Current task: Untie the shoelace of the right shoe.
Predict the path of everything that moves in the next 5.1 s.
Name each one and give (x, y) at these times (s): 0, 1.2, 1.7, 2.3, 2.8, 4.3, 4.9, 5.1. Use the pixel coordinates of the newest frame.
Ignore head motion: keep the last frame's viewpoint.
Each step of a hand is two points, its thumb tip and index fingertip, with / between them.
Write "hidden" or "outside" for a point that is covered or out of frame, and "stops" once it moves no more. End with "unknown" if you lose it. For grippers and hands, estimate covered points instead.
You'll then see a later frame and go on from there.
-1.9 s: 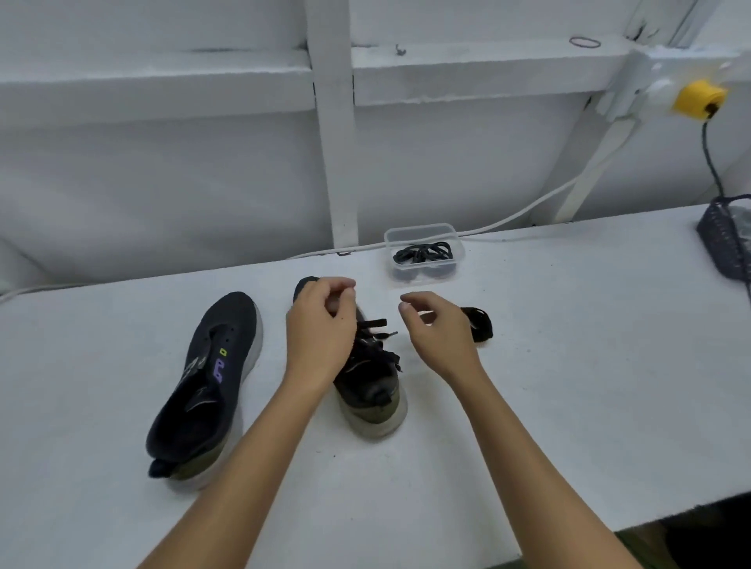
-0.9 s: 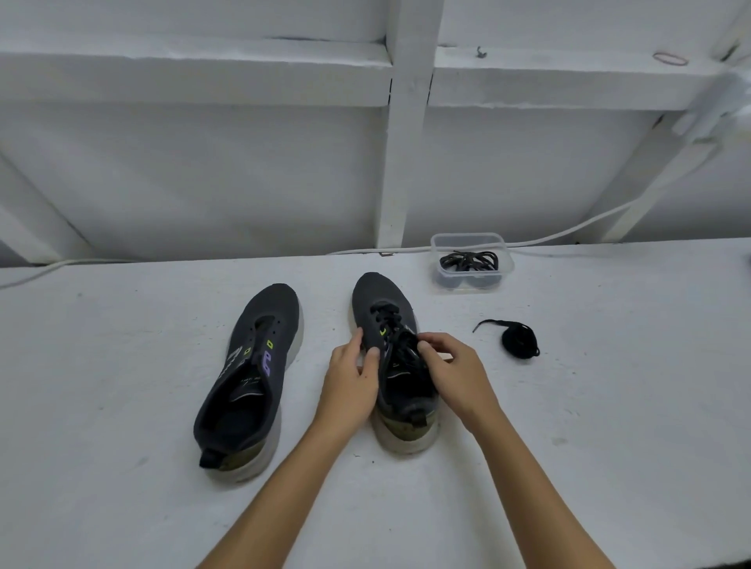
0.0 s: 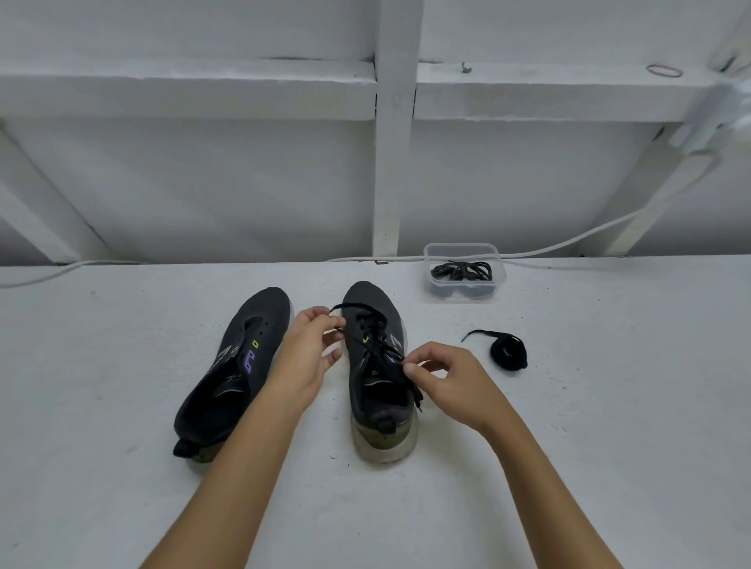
long black shoelace: (381, 346) (389, 347) (374, 336) (370, 337) (368, 328) (374, 321) (372, 336) (374, 332)
left hand: (338, 322)/(333, 312) (380, 326)/(381, 331) (352, 302)/(358, 305) (373, 323)/(369, 329) (298, 257)/(304, 262) (370, 349)/(376, 342) (362, 342)/(364, 341) (355, 339)/(360, 345)
right hand: (408, 365)/(403, 369) (407, 362)/(398, 364) (389, 357)/(393, 368) (387, 359)/(392, 369) (388, 358)/(393, 371) (425, 321)/(428, 298) (380, 351)/(393, 356) (391, 340)/(398, 355)

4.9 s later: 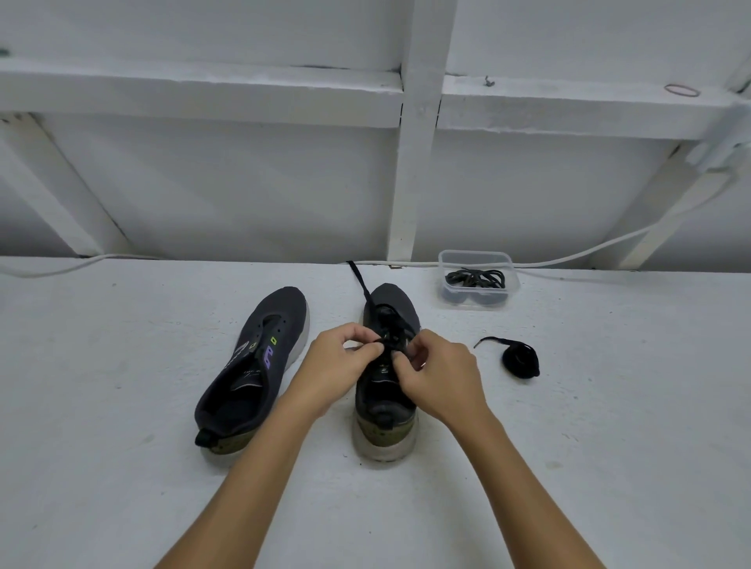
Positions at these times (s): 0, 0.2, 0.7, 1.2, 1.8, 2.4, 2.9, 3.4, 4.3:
black sneaker with lace: (385, 372) (384, 372) (390, 373) (390, 373) (390, 373) (395, 357) stops
long black shoelace: (388, 338) (391, 334) (394, 320) (395, 326) (400, 331) (395, 327) stops
left hand: (379, 343)/(381, 342) (372, 340)/(377, 346) (343, 296)/(342, 299) (286, 276)/(287, 257) (371, 335)/(368, 336) (382, 342)/(384, 346) (385, 336)/(388, 343) (385, 335)/(386, 337) (381, 323)/(380, 326)
right hand: (396, 352)/(409, 358) (408, 342)/(414, 357) (431, 322)/(422, 325) (482, 323)/(494, 315) (443, 339)/(462, 369) (417, 350)/(409, 342) (390, 380)/(403, 343) (387, 359)/(400, 336) (389, 357)/(400, 339)

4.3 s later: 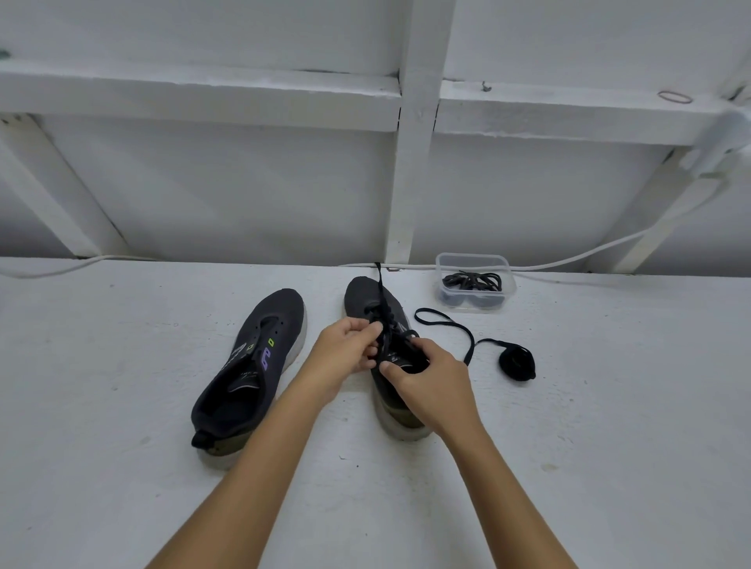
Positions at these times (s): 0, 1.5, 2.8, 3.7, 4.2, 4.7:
left hand: (378, 325)/(377, 328) (375, 339)/(380, 342) (383, 333)/(381, 345) (364, 331)/(369, 338) (368, 329)/(371, 335) (372, 335)/(382, 330)
right hand: (386, 359)/(398, 341) (387, 359)/(399, 341) (386, 359)/(400, 339) (389, 352)/(401, 337) (385, 340)/(386, 338) (388, 338)/(392, 343)

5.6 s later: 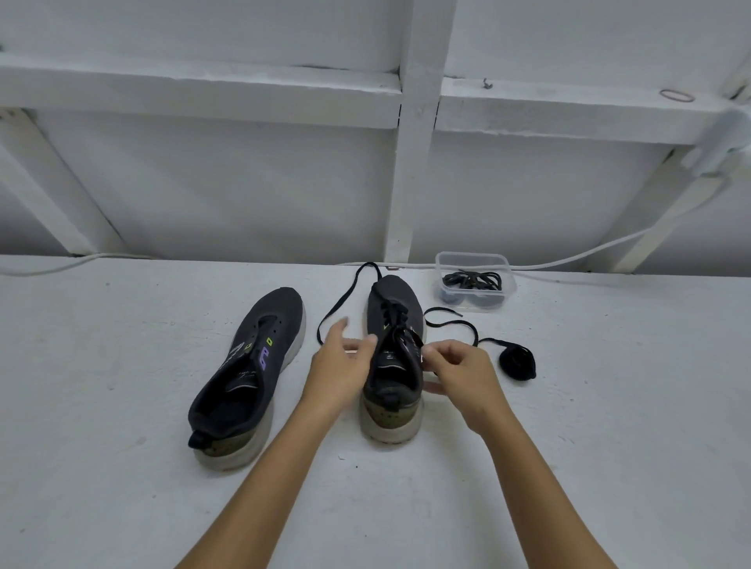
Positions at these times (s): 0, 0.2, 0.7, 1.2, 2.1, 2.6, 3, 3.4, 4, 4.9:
long black shoelace: (397, 321) (400, 321) (404, 315) (403, 316) (403, 308) (400, 317) (397, 325) (410, 332) stops
left hand: (371, 332)/(351, 317) (394, 339)/(390, 332) (395, 364)/(386, 334) stops
right hand: (423, 349)/(417, 360) (400, 352)/(393, 352) (416, 317)/(414, 325) (423, 314)/(419, 322) (429, 311)/(427, 323) (411, 329)/(415, 345) (403, 343)/(400, 358) (469, 297)/(467, 304) (475, 298)/(469, 307) (458, 314)/(448, 325)

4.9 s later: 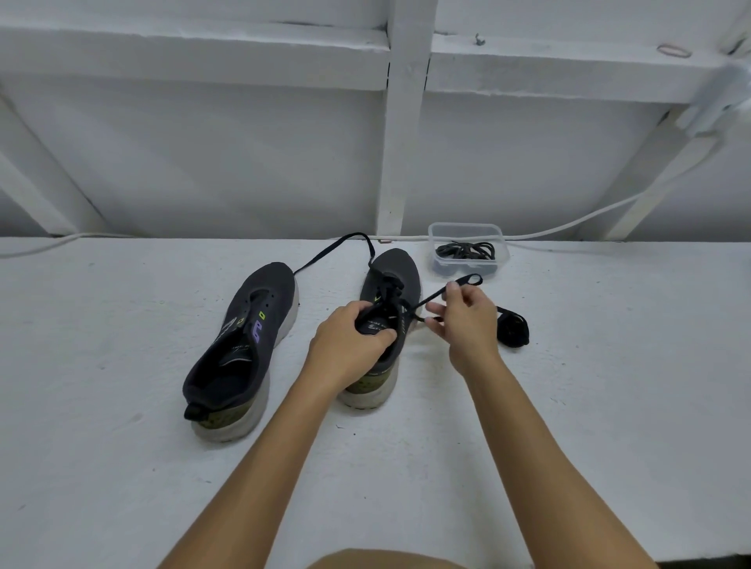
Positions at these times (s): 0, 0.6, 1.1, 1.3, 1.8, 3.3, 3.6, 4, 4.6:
long black shoelace: (401, 302) (393, 298) (393, 297) (391, 297) (390, 296) (380, 299) (375, 296) (376, 297) (371, 286)
left hand: (391, 328)/(379, 305) (387, 319)/(386, 312) (384, 315)/(385, 314) (386, 314)/(384, 320) (386, 311)/(387, 319) (371, 297)/(372, 304) (360, 286)/(366, 298) (370, 302)/(368, 311) (352, 281)/(356, 286)
right hand: (451, 283)/(442, 293) (397, 319)/(393, 320) (401, 315)/(401, 325) (398, 315)/(396, 326) (400, 313)/(397, 323) (380, 336)/(394, 312) stops

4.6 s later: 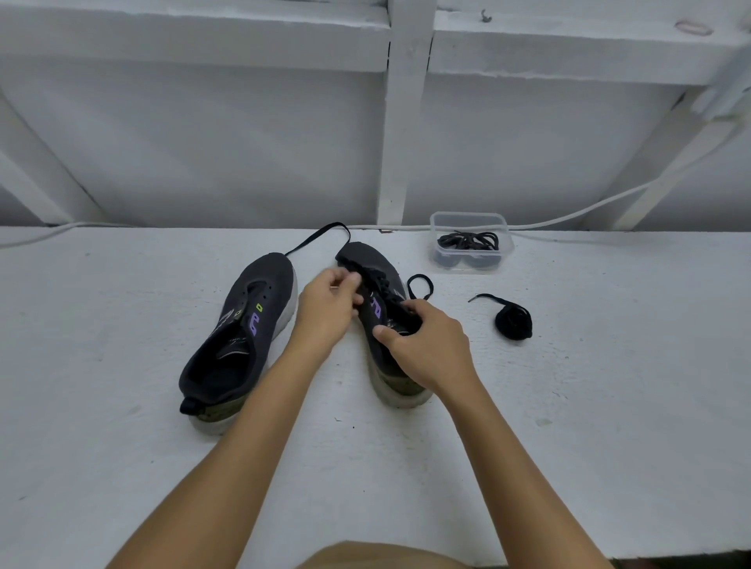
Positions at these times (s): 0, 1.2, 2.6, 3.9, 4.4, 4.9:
long black shoelace: (371, 278) (345, 268) (351, 270) (365, 266) stops
left hand: (352, 273)/(356, 277) (310, 271)/(316, 281) (348, 276)/(352, 295) (363, 288)/(362, 308) (367, 290)/(368, 306) (371, 295)/(377, 306)
right hand: (378, 324)/(398, 302) (378, 324)/(397, 302) (379, 324)/(397, 302) (397, 313)/(396, 295) (383, 298)/(377, 301) (380, 298)/(377, 308)

